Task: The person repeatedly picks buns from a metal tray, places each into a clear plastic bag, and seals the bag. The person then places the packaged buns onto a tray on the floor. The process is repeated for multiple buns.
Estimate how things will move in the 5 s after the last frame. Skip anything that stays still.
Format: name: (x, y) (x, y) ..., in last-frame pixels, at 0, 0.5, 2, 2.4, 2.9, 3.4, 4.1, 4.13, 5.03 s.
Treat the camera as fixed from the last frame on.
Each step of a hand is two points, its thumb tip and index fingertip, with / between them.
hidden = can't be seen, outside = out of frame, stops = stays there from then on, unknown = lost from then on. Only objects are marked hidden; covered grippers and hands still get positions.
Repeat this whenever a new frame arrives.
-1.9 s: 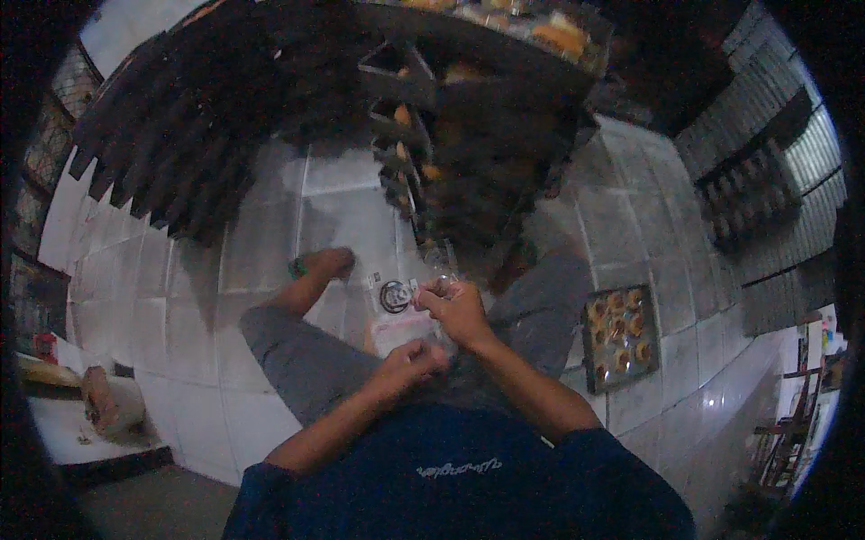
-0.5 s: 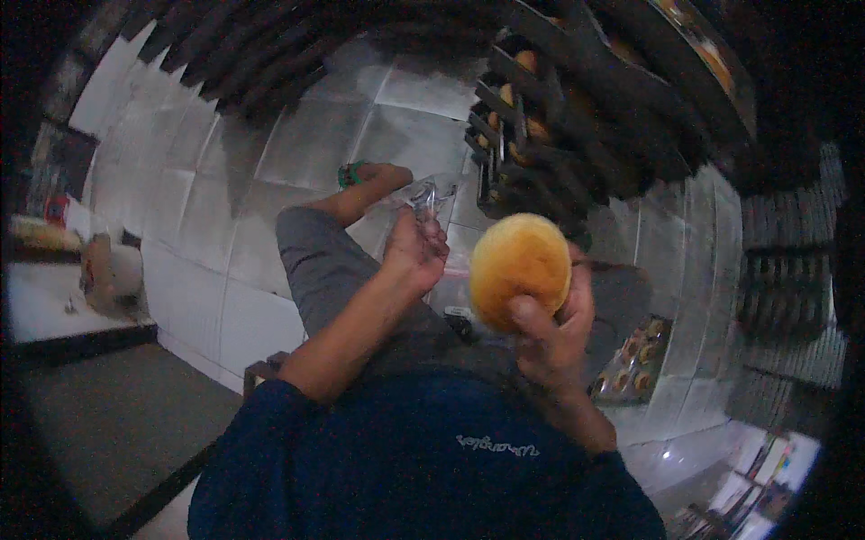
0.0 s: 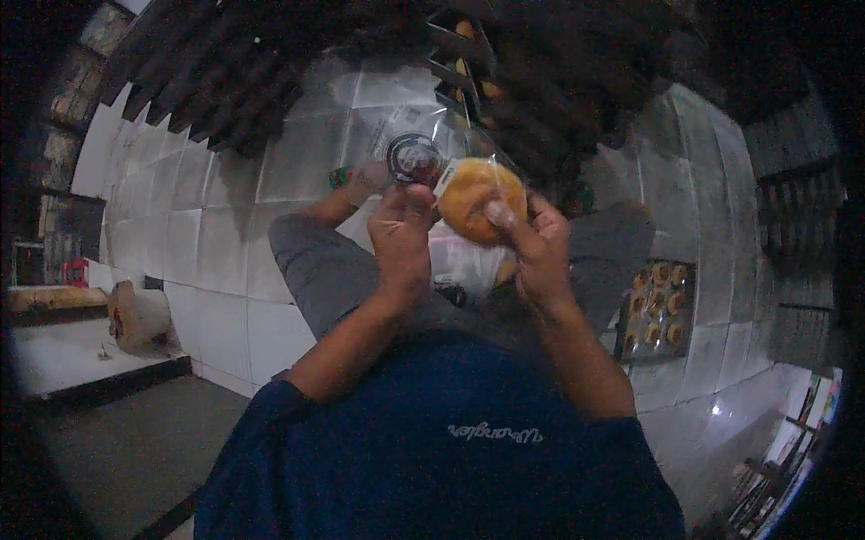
round golden bun: (481, 200) (452, 229) (509, 198) (518, 213) (569, 281) (565, 275) (595, 270) (590, 274) (590, 256)
clear printed plastic bag: (415, 159) (454, 195) (514, 210) (512, 220) (571, 274) (569, 263) (598, 265) (594, 268) (588, 259)
left hand: (415, 190)/(428, 182) (410, 217)/(443, 213) (477, 164)/(511, 170) (504, 177)/(525, 186) (557, 255)/(549, 246) (545, 218)/(539, 229) (580, 212)/(574, 222) (575, 215)/(569, 224) (539, 245)/(534, 248)
right hand: (499, 205)/(494, 193) (466, 240)/(476, 214) (513, 289)/(523, 284) (489, 316)/(504, 300) (588, 290)/(587, 278) (609, 256)/(604, 255) (649, 274)/(648, 269) (645, 271)/(643, 265) (616, 299)/(618, 303)

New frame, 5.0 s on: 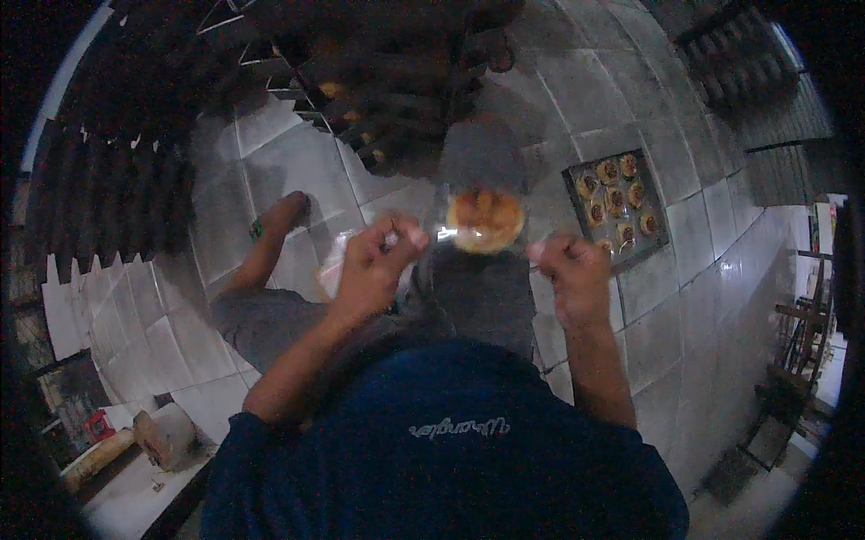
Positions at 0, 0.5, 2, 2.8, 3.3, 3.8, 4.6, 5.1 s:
round golden bun: (484, 219) (473, 246) hidden hidden hidden hidden hidden hidden
clear printed plastic bag: (482, 223) (475, 245) hidden hidden hidden hidden hidden hidden
metal tray of wrapped buns: hidden hidden outside outside (663, 181) (629, 202) (607, 229) (607, 229)
clear printed plastic bag: hidden hidden (236, 221) (300, 251) (296, 265) (270, 254) (294, 261) (274, 274)
left hand: (419, 236)/(418, 239) (446, 267)/(434, 255) (260, 246)/(266, 233) (294, 277)/(303, 272) (282, 280)/(290, 273) (278, 276)/(282, 274) (302, 280)/(303, 277) (272, 273)/(280, 267)
right hand: (536, 250)/(542, 253) (518, 245)/(528, 232) (363, 96)/(387, 94) (646, 144)/(632, 132) (636, 246)/(634, 237) (596, 228)/(585, 232) outside outside

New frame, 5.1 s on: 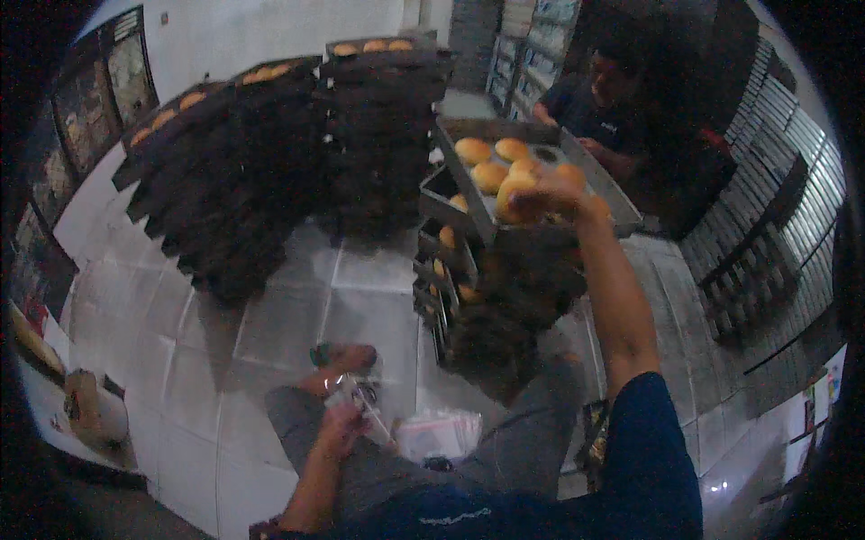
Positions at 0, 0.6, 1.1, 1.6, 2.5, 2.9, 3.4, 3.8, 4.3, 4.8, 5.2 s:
round golden bun: (519, 197) (457, 413) (467, 395) (454, 426) (489, 405) (502, 412) (533, 428) (532, 455) (535, 452) (515, 458) (590, 197)
clear printed plastic bag: (357, 402) (411, 373) (430, 388) (445, 402) (486, 407) (500, 422) (537, 419) (531, 446) (530, 453) (511, 457) (586, 190)
left hand: (358, 401)/(363, 400) (374, 380)/(417, 385) (449, 424)/(439, 398) (450, 441)/(452, 429) (447, 389)/(493, 389) (473, 388)/(518, 394) (522, 402)/(518, 402) (515, 424)/(510, 427) (493, 459)/(490, 457) (485, 457)/(480, 453) (419, 441)/(424, 423)
right hand: (519, 192)/(518, 184) (454, 424)/(472, 395) (488, 415)/(469, 394) (462, 421)/(466, 410) (458, 466)/(464, 457) (554, 462)/(563, 439) (570, 422)/(568, 419) (556, 434)/(552, 434) (554, 477)/(555, 481) (517, 475)/(529, 452) (562, 230)/(584, 192)

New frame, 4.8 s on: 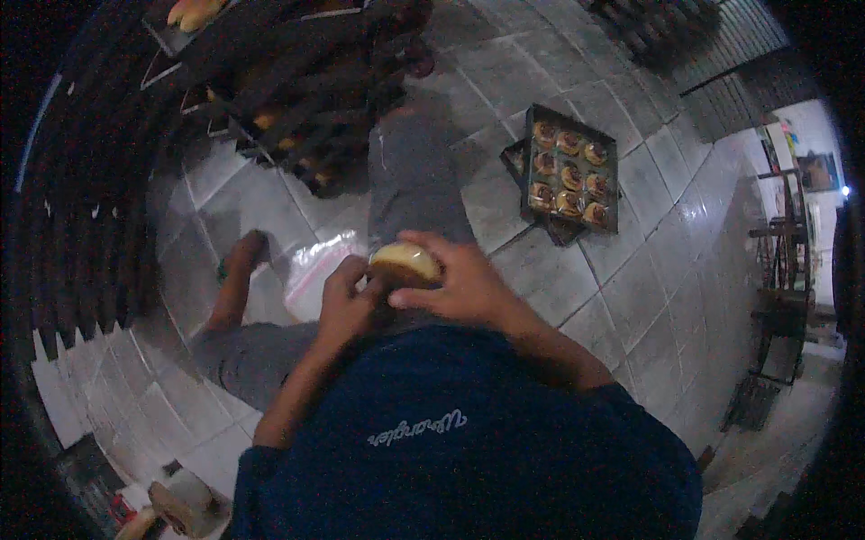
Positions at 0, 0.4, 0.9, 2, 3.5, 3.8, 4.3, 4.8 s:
round golden bun: (406, 266) outside hidden hidden hidden hidden hidden hidden
clear printed plastic bag: (406, 265) outside hidden hidden hidden hidden hidden hidden
round golden bun: hidden hidden hidden outside (281, 215) (285, 207) (278, 255) (316, 227)
clear printed plastic bag: hidden hidden hidden (237, 265) (218, 242) (244, 206) (273, 230) (311, 251)
left hand: (379, 279)/(375, 276) (323, 296)/(316, 275) (341, 325)/(325, 325) (244, 259)/(252, 256) (213, 260)/(248, 250) (267, 259)/(258, 235) (291, 292)/(293, 271) (261, 241)/(319, 205)
right hand: (417, 287)/(422, 248) outside (333, 304)/(335, 288) outside (275, 241)/(280, 211) (288, 239)/(281, 209) (289, 264)/(287, 249) (321, 273)/(316, 257)

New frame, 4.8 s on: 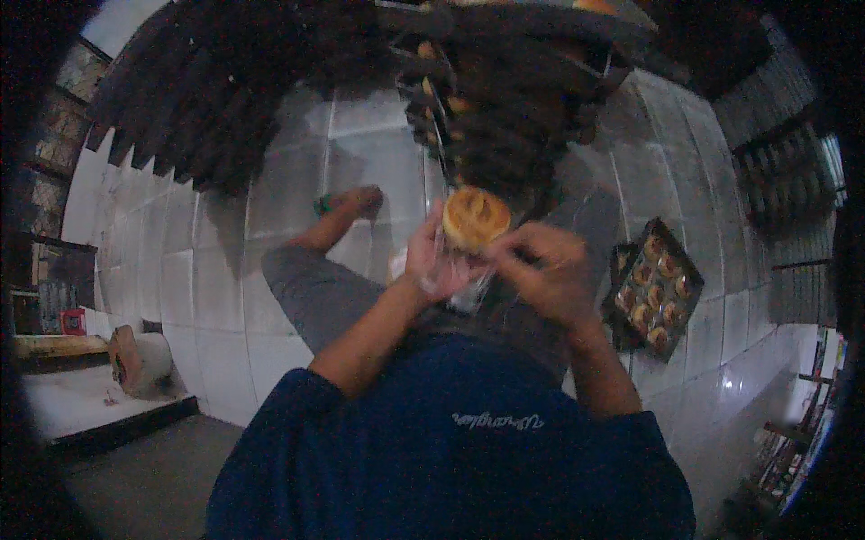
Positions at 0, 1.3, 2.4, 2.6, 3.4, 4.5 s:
round golden bun: (476, 220) (542, 273) (527, 290) (512, 267) hidden hidden
clear printed plastic bag: (470, 238) (547, 261) (530, 292) (512, 266) hidden hidden
left hand: (425, 201)/(484, 205) (535, 227)/(533, 233) (506, 297)/(492, 290) (478, 288)/(474, 274) (449, 315)/(438, 303) (383, 197)/(390, 212)
right hand: (482, 261)/(485, 245) (579, 250)/(576, 251) (581, 297)/(592, 284) (511, 289)/(525, 251) (436, 277)/(437, 267) outside

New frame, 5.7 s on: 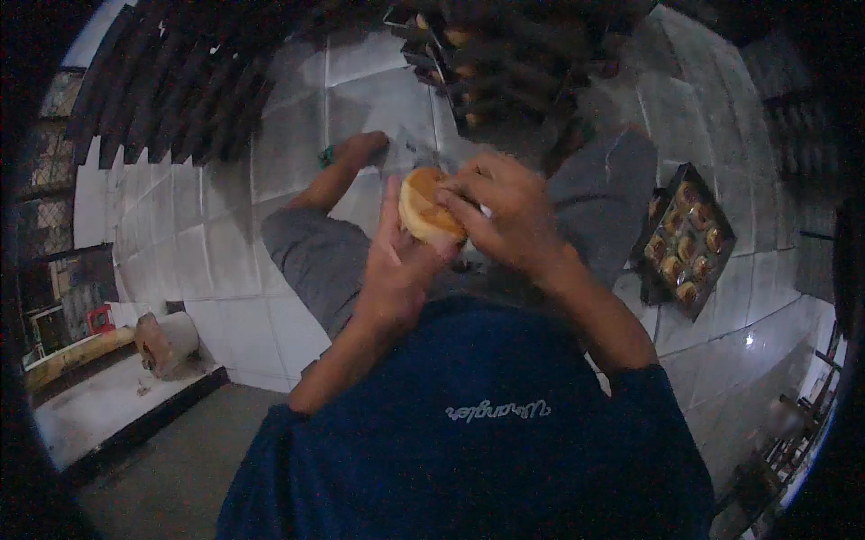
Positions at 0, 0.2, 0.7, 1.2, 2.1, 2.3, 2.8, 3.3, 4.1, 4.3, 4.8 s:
round golden bun: (431, 205) (466, 157) (480, 163) (474, 150) (581, 195) (568, 237) (549, 188) hidden hidden hidden hidden
clear printed plastic bag: (422, 162) (463, 171) (478, 179) (473, 167) (585, 178) (569, 235) (545, 184) hidden hidden hidden hidden
clear printed plastic bag: hidden hidden hidden hidden hidden hidden hidden hidden (372, 171) (397, 146) (377, 138)
left hand: (406, 207)/(419, 180) (450, 192)/(454, 179) (409, 134)/(505, 137) (434, 117)/(486, 121) (542, 137)/(536, 148) (525, 239)/(517, 243) (494, 229)/(492, 210) (424, 237)/(425, 227) (363, 157)/(369, 162) (397, 154)/(399, 157) (371, 134)/(381, 152)
right hand: (449, 208)/(453, 187) (477, 161)/(485, 154) (488, 224)/(494, 202) (484, 241)/(493, 198) (637, 189)/(641, 199) (593, 275)/(596, 276) (550, 205)/(564, 160) (477, 106)/(472, 56) outside outside unknown

